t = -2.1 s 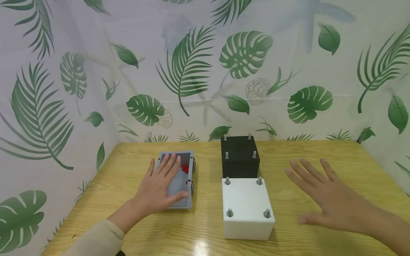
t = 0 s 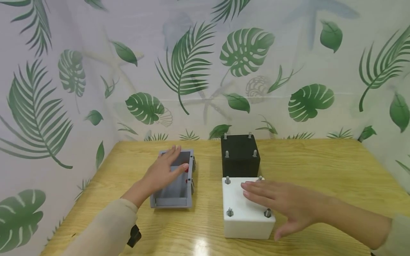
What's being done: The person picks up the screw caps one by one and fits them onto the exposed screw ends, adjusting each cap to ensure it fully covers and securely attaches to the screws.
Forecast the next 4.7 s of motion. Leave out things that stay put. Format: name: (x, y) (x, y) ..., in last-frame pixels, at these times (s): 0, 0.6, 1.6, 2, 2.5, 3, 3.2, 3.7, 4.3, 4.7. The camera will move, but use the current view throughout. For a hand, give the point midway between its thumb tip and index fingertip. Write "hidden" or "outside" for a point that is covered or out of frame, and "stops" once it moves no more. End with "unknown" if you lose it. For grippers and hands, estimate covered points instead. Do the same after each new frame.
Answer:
red screw cap: (187, 181) (187, 181) (187, 181) (187, 181) (187, 181) (187, 181) (187, 181) (183, 183) (179, 185) (179, 185)
left hand: (193, 153) (192, 152) (193, 154) (192, 155) (190, 158) (191, 168) (192, 170) (193, 174) stops

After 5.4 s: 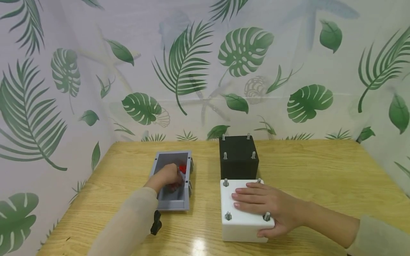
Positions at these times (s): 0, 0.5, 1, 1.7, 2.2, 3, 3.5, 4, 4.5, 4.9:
red screw cap: hidden hidden hidden (179, 178) (178, 174) (191, 166) (202, 163) (214, 163) (224, 164) (234, 164)
left hand: (190, 179) (191, 177) (190, 177) (189, 174) (188, 168) (200, 162) (210, 159) (221, 158) (230, 158) (239, 159)

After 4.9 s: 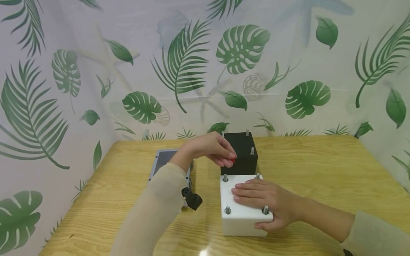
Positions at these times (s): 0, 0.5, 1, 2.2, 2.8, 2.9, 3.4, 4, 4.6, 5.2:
red screw cap: (233, 161) (243, 162) (254, 169) (258, 177) stops
left hand: (238, 155) (247, 157) (258, 164) (261, 171) (259, 168) (257, 166) (246, 161) (230, 157) (212, 151) (197, 151)

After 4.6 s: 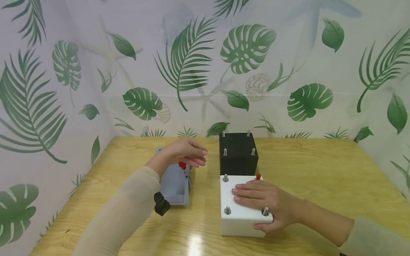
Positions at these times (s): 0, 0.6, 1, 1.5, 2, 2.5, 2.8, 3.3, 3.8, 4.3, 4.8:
left hand: (213, 150) (198, 150) (192, 154) (187, 160) (188, 160) (184, 164) (185, 168) (185, 169) (186, 170) (188, 171) (191, 174)

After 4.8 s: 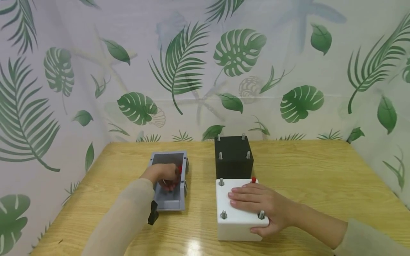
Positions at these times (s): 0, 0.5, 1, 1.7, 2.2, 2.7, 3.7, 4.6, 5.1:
red screw cap: hidden hidden (173, 182) (172, 177) (173, 173) (180, 175) (197, 181) (221, 190) (234, 195)
left hand: (187, 177) (186, 176) (186, 175) (182, 172) (184, 168) (191, 170) (206, 175) (227, 184) (239, 190)

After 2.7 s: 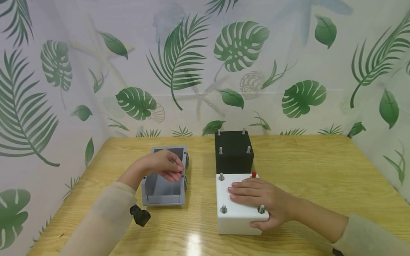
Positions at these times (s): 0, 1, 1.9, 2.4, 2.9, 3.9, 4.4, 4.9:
red screw cap: (181, 173) (198, 179) (221, 189) (234, 195) (248, 201) (262, 208) stops
left hand: (191, 167) (206, 173) (227, 183) (239, 189) (252, 195) (265, 200) stops
right hand: (243, 203) (243, 204) (243, 204) (244, 203) (247, 205) (251, 200) (253, 206) (254, 211)

